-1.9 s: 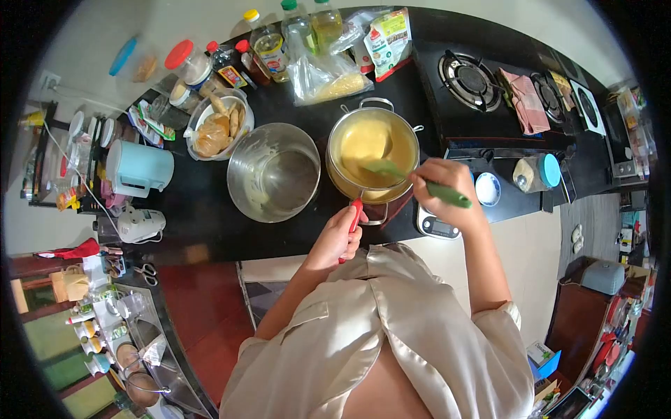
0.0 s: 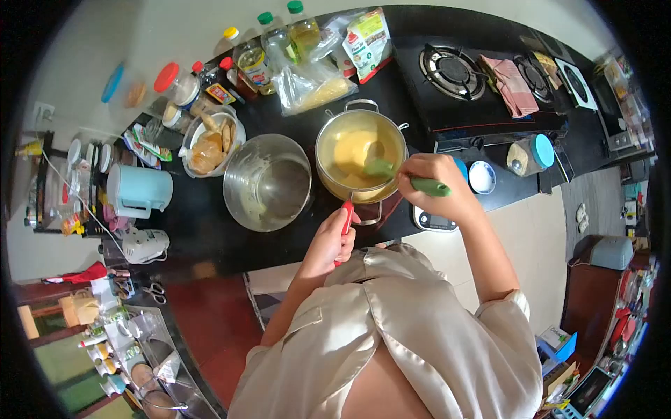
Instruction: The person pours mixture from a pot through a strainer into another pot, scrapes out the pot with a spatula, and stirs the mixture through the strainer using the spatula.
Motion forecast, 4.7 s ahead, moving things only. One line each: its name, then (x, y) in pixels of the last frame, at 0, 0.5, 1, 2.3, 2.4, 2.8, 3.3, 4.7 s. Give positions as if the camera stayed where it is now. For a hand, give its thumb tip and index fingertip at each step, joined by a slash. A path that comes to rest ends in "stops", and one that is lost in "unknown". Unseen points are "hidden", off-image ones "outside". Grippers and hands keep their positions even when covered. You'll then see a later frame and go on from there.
green silicone spatula: (405, 178) (394, 169) (409, 144) (408, 149) (403, 173) (394, 165) (393, 177) (398, 150)
right hand: (408, 174)/(405, 169) (399, 160)/(396, 164) (415, 144)/(410, 146) (410, 157)/(412, 155) (406, 169)/(408, 170) (405, 162)/(401, 161) (404, 163)/(398, 169) (405, 158)/(406, 155)

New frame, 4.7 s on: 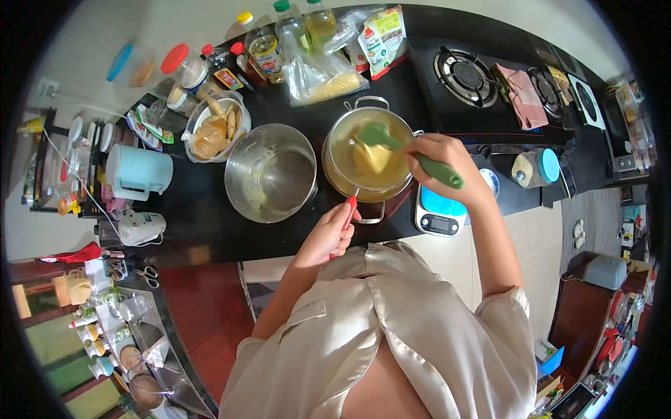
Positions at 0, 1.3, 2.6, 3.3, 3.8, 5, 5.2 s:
green silicone spatula: (409, 153) (422, 146) (416, 145) (414, 174) (423, 146) (419, 166) (418, 150)
right hand: (415, 161)/(416, 158) (428, 150)/(417, 155) (418, 155)/(423, 156) (425, 170)/(418, 175) (432, 149)/(418, 152) (425, 173)/(428, 170) (422, 164)/(428, 167)

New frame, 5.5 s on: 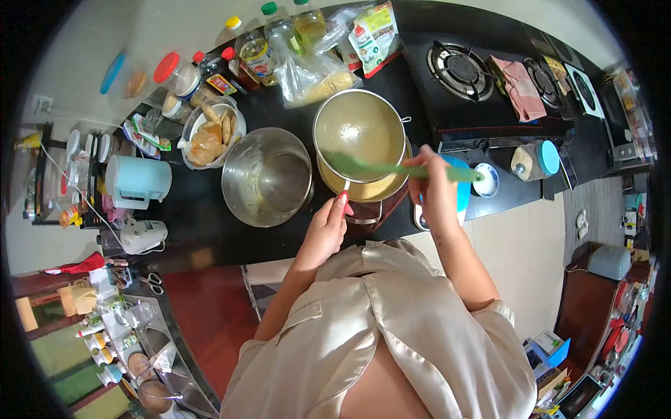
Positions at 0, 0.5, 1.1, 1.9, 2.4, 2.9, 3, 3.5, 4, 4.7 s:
mesh strainer with red handle: (359, 139) (353, 141) (358, 141) (364, 143) (362, 130) (364, 124) (360, 125) (351, 133) (348, 133) (337, 112)
green silicone spatula: (401, 170) (462, 135) (427, 137) (426, 142) (421, 148) (414, 157) (415, 159) (420, 158) (428, 151) (417, 172)
left hand: (341, 199)/(349, 213) (317, 204)/(331, 220) (315, 204)/(327, 223) (322, 207)/(332, 227) (326, 196)/(337, 215) (330, 190)/(340, 208) (327, 189)/(337, 205) (321, 193)/(332, 212) (321, 194)/(331, 212) (302, 187)/(317, 207)
right hand: (426, 153)/(410, 170) (498, 155)/(484, 153) (449, 129)/(433, 132) (448, 136)/(432, 137) (440, 143)/(426, 146) (438, 146)/(425, 152) (441, 148)/(428, 154) (447, 150)/(431, 155) (458, 149)/(442, 151) (450, 176)/(437, 175)

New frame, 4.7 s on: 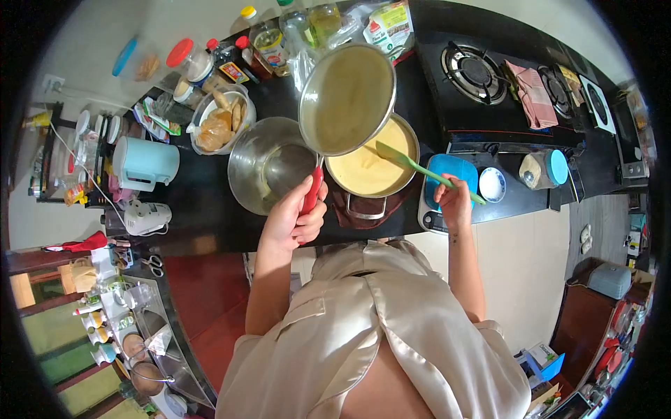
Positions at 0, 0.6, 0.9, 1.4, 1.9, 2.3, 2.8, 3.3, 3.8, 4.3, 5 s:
mesh strainer with red handle: (346, 105) (261, 153) (271, 154) stops
green silicone spatula: (424, 171) (428, 162) (436, 148) (330, 122) (356, 103) (395, 115) (402, 149) (355, 96) (364, 161) (388, 94) (394, 99)
left hand: (306, 177)/(320, 198) (243, 203)/(252, 228) (242, 199)/(245, 211) (334, 216)/(351, 217) (345, 199)/(356, 203) (347, 198)/(356, 203) (347, 198)/(357, 201) (346, 197)/(354, 204) (346, 196)/(353, 202) (334, 194)/(342, 200) (329, 196)/(337, 208)
right hand: (457, 178)/(444, 175) (465, 171)/(447, 170) (473, 136)/(452, 143) (323, 124)/(329, 124) (348, 112)/(362, 108) (385, 110)/(398, 112) (395, 129)/(401, 145) (348, 99)/(358, 95) (365, 169)/(363, 162) (388, 67)/(387, 85) (393, 75)/(396, 86)

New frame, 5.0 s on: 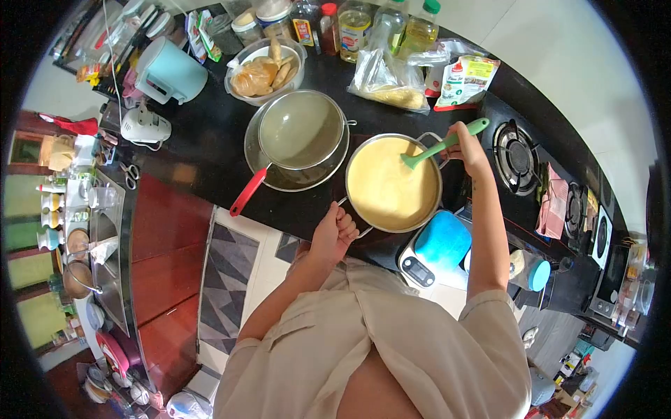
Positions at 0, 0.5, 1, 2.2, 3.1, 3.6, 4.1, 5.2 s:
green silicone spatula: (440, 146) (485, 140) (387, 45) (358, 26) (341, 16) (340, 14) (340, 12) (328, 15)
two-handled steel pot: (393, 183) (397, 162) (281, 63) (272, 42) (271, 34) (271, 31) (272, 32) (264, 37)
left hand: (334, 201)/(337, 217) (308, 156)/(304, 174) (214, 60)/(207, 72) (211, 35)/(206, 46) (207, 30)/(201, 42) (205, 28)/(200, 41) (207, 28)/(204, 42) (208, 45)/(206, 59)
right hand: (453, 125)/(448, 134) (507, 114)/(493, 129) (407, 15)/(400, 33) (385, 2)/(377, 15) outside/(376, 4) outside/(375, 3) outside/(375, 2) outside/(366, 3)

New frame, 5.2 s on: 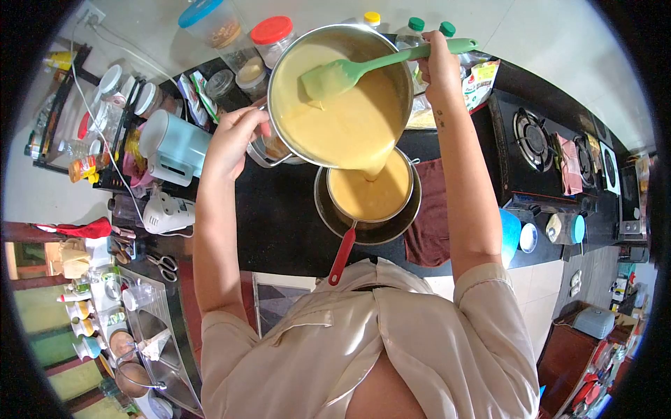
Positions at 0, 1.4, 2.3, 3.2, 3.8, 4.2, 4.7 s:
green silicone spatula: (385, 62) (378, 75) (413, 136) (413, 149) (393, 164) (402, 145) (430, 123)
two-handled steel pot: (340, 96) (335, 112) (332, 114) (335, 129) (345, 136) (345, 137) (347, 149)
left hand: (263, 112)/(265, 130) (290, 100)/(284, 92) (299, 121)/(264, 84) (324, 150)/(267, 100) (333, 164)/(276, 104) (336, 167)/(277, 109) (331, 172)/(276, 114)
right hand: (429, 32)/(420, 45) (420, 42)/(411, 53) (418, 128)/(413, 124) (459, 196)/(450, 171) (430, 193)/(424, 172) (436, 181)/(431, 159) (464, 163)/(459, 141)

